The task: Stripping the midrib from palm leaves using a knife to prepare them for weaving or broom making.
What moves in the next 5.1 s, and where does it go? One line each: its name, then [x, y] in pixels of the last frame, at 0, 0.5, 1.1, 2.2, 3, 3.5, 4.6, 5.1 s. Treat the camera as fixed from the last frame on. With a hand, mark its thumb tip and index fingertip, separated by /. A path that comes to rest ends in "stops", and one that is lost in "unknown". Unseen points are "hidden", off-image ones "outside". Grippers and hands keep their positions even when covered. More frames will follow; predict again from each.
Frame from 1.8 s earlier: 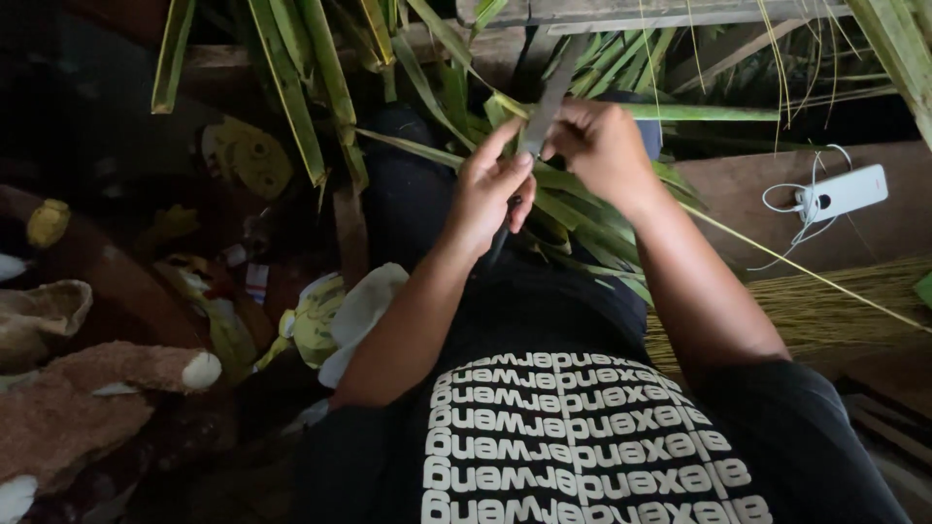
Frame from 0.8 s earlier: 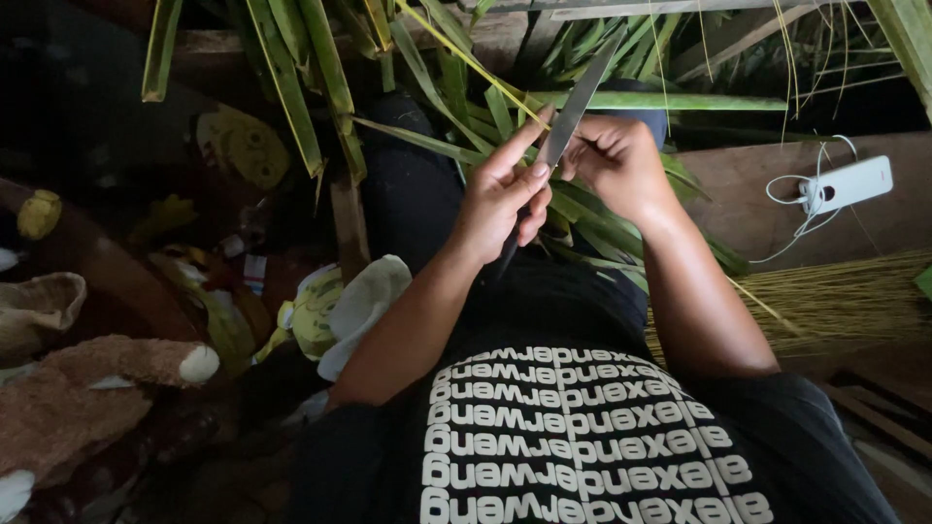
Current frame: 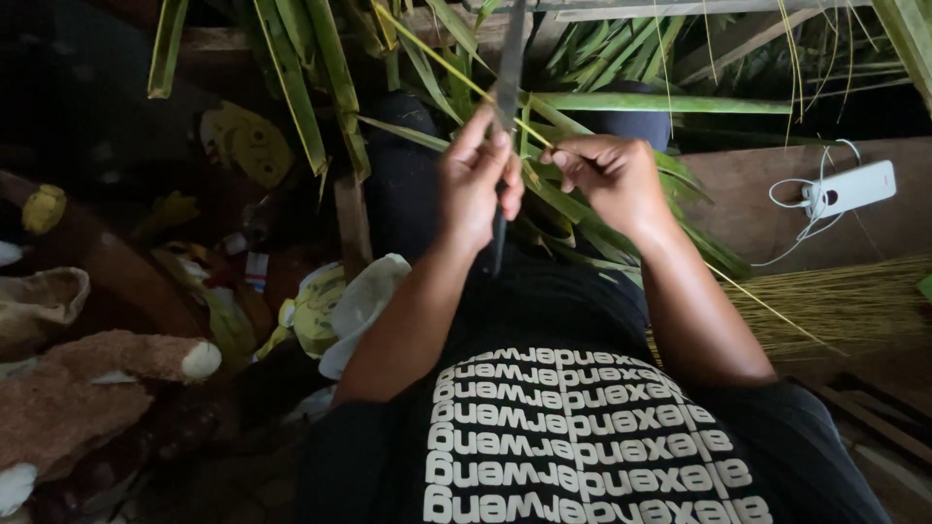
kitchen knife with dark handle: [504, 122] [499, 121] [474, 116] [554, 145] [502, 121] [518, 128] [445, 103] [524, 126]
thin yellow palm leaf midrib: [571, 160] [565, 155] [618, 189] [612, 182] [619, 190] [628, 205] [648, 215] [631, 211]
left hand: [502, 135]/[497, 95] [497, 136]/[490, 99] [472, 124]/[468, 93] [547, 165]/[541, 123] [499, 139]/[487, 100] [511, 147]/[502, 112] [448, 118]/[436, 80] [521, 148]/[515, 93]
right hand: [556, 156]/[548, 161] [556, 157]/[547, 154] [561, 158]/[551, 154] [569, 155]/[562, 154] [555, 155]/[553, 147] [545, 145]/[540, 146] [572, 159]/[562, 158] [554, 152]/[539, 140]

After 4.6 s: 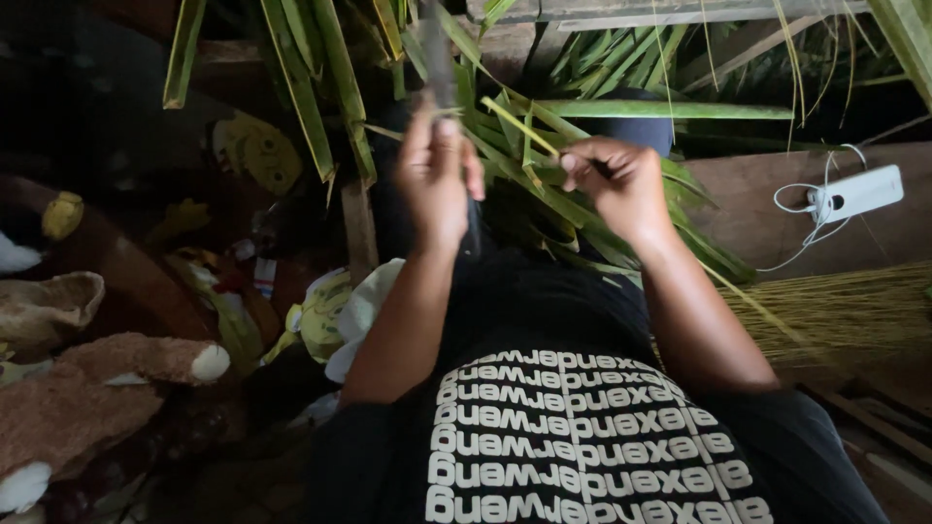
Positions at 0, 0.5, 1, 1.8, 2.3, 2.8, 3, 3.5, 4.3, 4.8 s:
kitchen knife with dark handle: [446, 111] [524, 132] [474, 117] [443, 110] [556, 165] [531, 145] [506, 132] [560, 156] [457, 117] [477, 125]
thin yellow palm leaf midrib: [648, 218] [631, 214] [639, 227] [606, 187] [561, 153] [552, 152] [564, 169] [552, 141] [575, 163] [560, 158]
left hand: [449, 126]/[437, 89] [521, 154]/[515, 100] [475, 131]/[467, 99] [437, 122]/[431, 82] [548, 179]/[542, 129] [527, 164]/[521, 120] [500, 149]/[498, 119] [554, 175]/[548, 124] [458, 134]/[446, 101] [476, 143]/[465, 105]
right hand: [572, 164]/[562, 163] [554, 158]/[539, 146] [546, 168]/[537, 162] [576, 182]/[570, 178] [580, 172]/[561, 179] [563, 166]/[551, 165] [557, 172]/[550, 173] [581, 158]/[562, 150] [565, 163]/[558, 161] [563, 166]/[562, 165]

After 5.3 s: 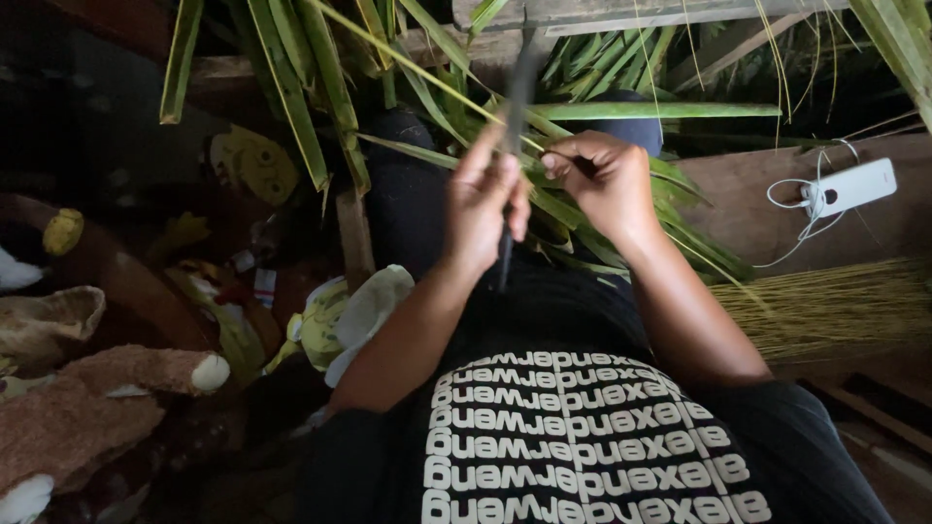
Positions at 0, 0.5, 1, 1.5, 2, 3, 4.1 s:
kitchen knife with dark handle: [513, 143] [508, 139] [536, 158] [536, 154] [542, 160] [483, 117] [447, 142]
thin yellow palm leaf midrib: [536, 146] [532, 149] [548, 143] [542, 145] [536, 139] [530, 151] [623, 129]
left hand: [510, 158]/[502, 114] [502, 155]/[503, 126] [533, 173]/[519, 118] [527, 171]/[521, 132] [538, 173]/[531, 129] [481, 129]/[489, 116] [436, 169]/[442, 126]
right hand: [553, 163]/[549, 162] [555, 165]/[548, 172] [554, 155]/[548, 160] [558, 163]/[546, 163] [564, 159]/[547, 168] [540, 162]/[534, 161] [642, 116]/[609, 118]

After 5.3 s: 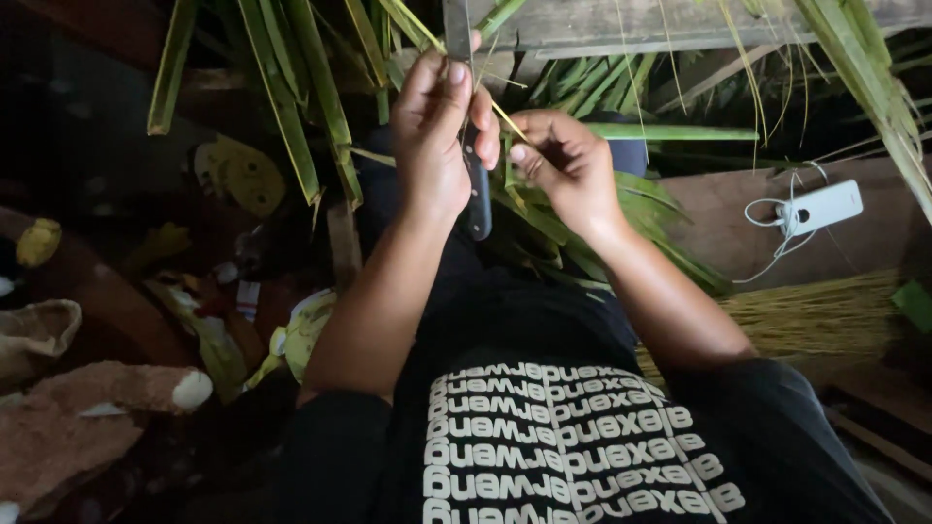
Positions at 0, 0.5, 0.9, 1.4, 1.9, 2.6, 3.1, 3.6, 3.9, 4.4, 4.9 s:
kitchen knife with dark handle: [460, 70] [520, 157] [467, 131] [494, 147] [482, 138] [523, 156] [461, 123] [468, 125] [516, 151] [517, 151] [479, 131]
thin yellow palm leaf midrib: [521, 137] [534, 151] [526, 164] [509, 149] [518, 159] [537, 159] [533, 160] [537, 171] [531, 149] [534, 152] [541, 167]
left hand: [462, 74]/[476, 43] [514, 175]/[511, 132] [466, 149]/[453, 109] [492, 166]/[478, 124] [479, 155]/[466, 118] [520, 171]/[508, 125] [464, 141]/[453, 101] [469, 143]/[458, 101] [511, 168]/[496, 125] [515, 169]/[501, 123] [481, 153]/[467, 107]
right hand: [514, 153]/[512, 131] [533, 155]/[531, 156] [530, 177]/[521, 174] [510, 159]/[501, 147] [517, 166]/[511, 163] [532, 162]/[528, 166] [549, 175]/[536, 157] [547, 184]/[537, 167] [532, 149]/[526, 146] [532, 156]/[528, 157] [548, 178]/[540, 162]

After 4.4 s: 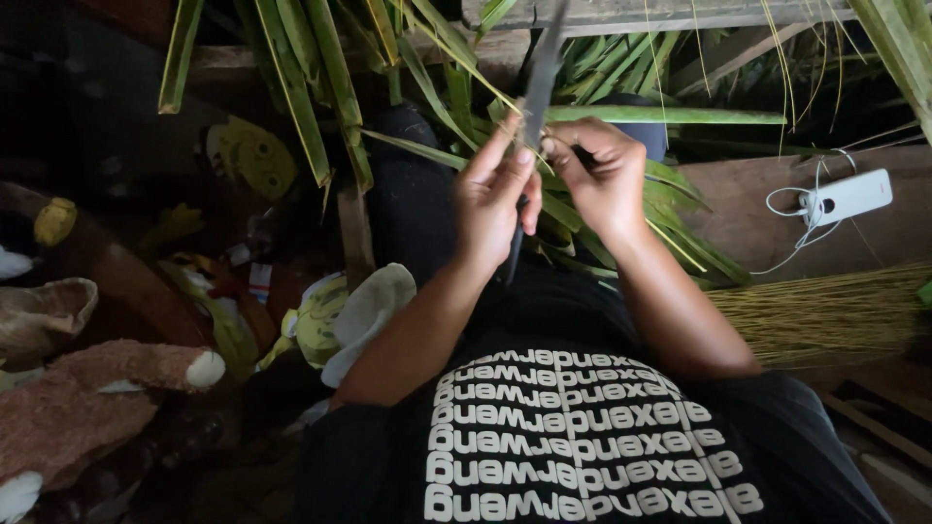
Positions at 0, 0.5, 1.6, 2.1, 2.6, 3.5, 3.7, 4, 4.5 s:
kitchen knife with dark handle: [530, 137] [491, 116] [556, 151] [504, 130] [547, 159] [512, 135] [552, 160] [530, 145] [531, 149]
thin yellow palm leaf midrib: [548, 138] [555, 154] [571, 148] [560, 163] [572, 146] [573, 175] [567, 145] [570, 160] [570, 162]
left hand: [528, 156]/[513, 107] [491, 140]/[477, 90] [549, 169]/[539, 118] [502, 147]/[491, 103] [542, 180]/[540, 123] [506, 161]/[500, 106] [545, 179]/[536, 129] [527, 168]/[515, 117] [529, 169]/[511, 121]
right hand: [545, 143]/[542, 144] [562, 166]/[554, 149] [571, 152]/[568, 147] [557, 173]/[554, 154] [577, 150]/[568, 153] [577, 180]/[570, 167] [563, 146]/[561, 136] [564, 153]/[561, 152] [566, 162]/[566, 147]

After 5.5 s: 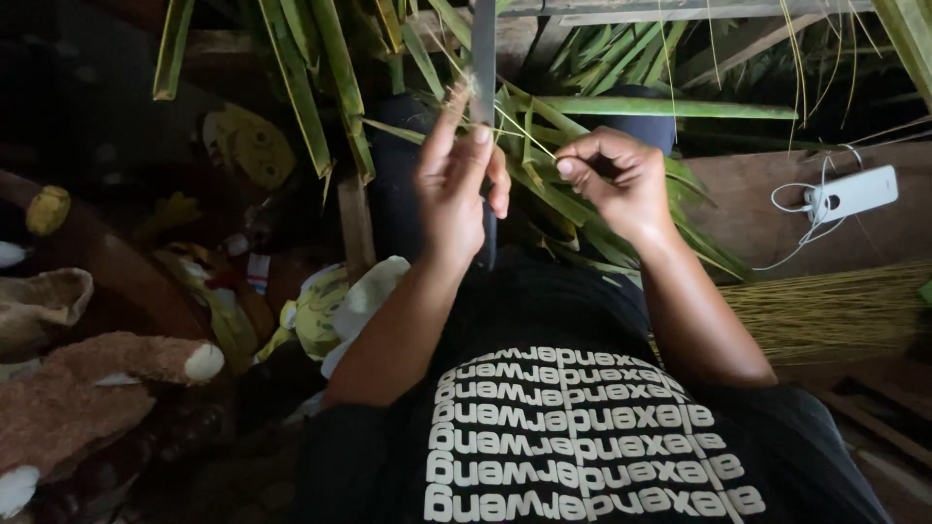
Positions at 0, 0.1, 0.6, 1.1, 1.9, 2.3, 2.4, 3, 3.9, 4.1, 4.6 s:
kitchen knife with dark handle: [482, 116] [478, 113] [524, 146] [552, 166] [481, 122] [475, 117] [477, 115] [589, 162] [597, 147] [596, 153] [580, 99]
thin yellow palm leaf midrib: [571, 169] [571, 172] [585, 156] [588, 158] [590, 167] [582, 178] [581, 188] [639, 171] [631, 173] [638, 170] [620, 178]
left hand: [482, 140]/[464, 82] [481, 131]/[460, 70] [524, 168]/[499, 106] [550, 181]/[541, 130] [487, 143]/[464, 87] [482, 137]/[458, 86] [483, 131]/[461, 83] [582, 178]/[581, 117] [585, 164]/[591, 101] [585, 171]/[591, 104] [569, 120]/[574, 51]
right hand: [563, 167]/[563, 163] [565, 169]/[565, 166] [577, 145]/[573, 137] [566, 141]/[574, 144] [570, 162]/[574, 150] [552, 169]/[553, 167] [552, 180]/[551, 174] [607, 137]/[600, 142] [598, 142]/[599, 155] [608, 139]/[607, 152] [606, 152]/[600, 160]

